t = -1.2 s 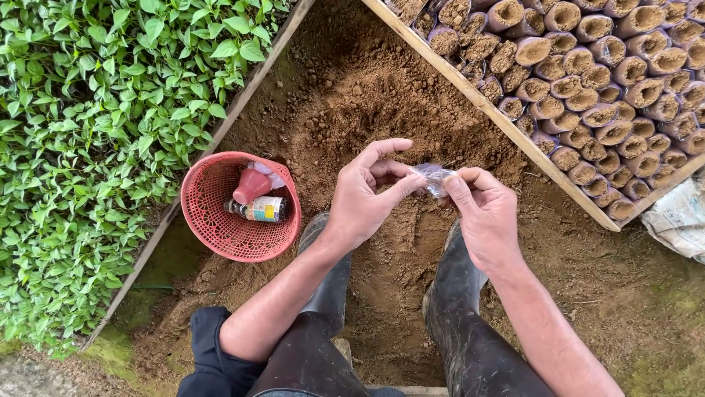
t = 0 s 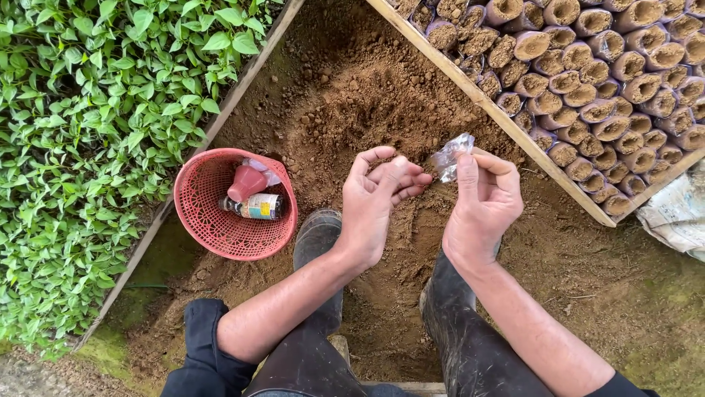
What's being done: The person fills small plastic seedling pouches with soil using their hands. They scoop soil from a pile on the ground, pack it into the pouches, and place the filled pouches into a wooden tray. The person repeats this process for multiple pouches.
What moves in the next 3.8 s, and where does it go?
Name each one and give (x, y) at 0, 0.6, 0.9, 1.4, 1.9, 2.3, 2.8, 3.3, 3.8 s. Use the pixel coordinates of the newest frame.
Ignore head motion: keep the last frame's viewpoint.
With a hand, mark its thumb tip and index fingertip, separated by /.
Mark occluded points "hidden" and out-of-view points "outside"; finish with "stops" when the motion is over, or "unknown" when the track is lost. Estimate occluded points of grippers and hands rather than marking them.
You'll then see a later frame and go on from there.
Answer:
small translucent purple plastic seedling pouch: (452, 157) (434, 162) (422, 165) (412, 161) (366, 149) (387, 141) (383, 138) stops
left hand: (403, 161)/(393, 149) (411, 165)/(392, 144) (406, 163)/(383, 142) (407, 170)/(385, 138) (401, 178)/(396, 138) (414, 185)/(391, 174) (415, 184)/(383, 182) stops
right hand: (465, 155)/(472, 158) (444, 161)/(451, 162) (419, 172)/(435, 160) (400, 175)/(428, 141) (417, 158)/(415, 140) (407, 144)/(406, 134) (418, 151)/(409, 140) (426, 144)/(427, 122) (406, 163)/(393, 147)

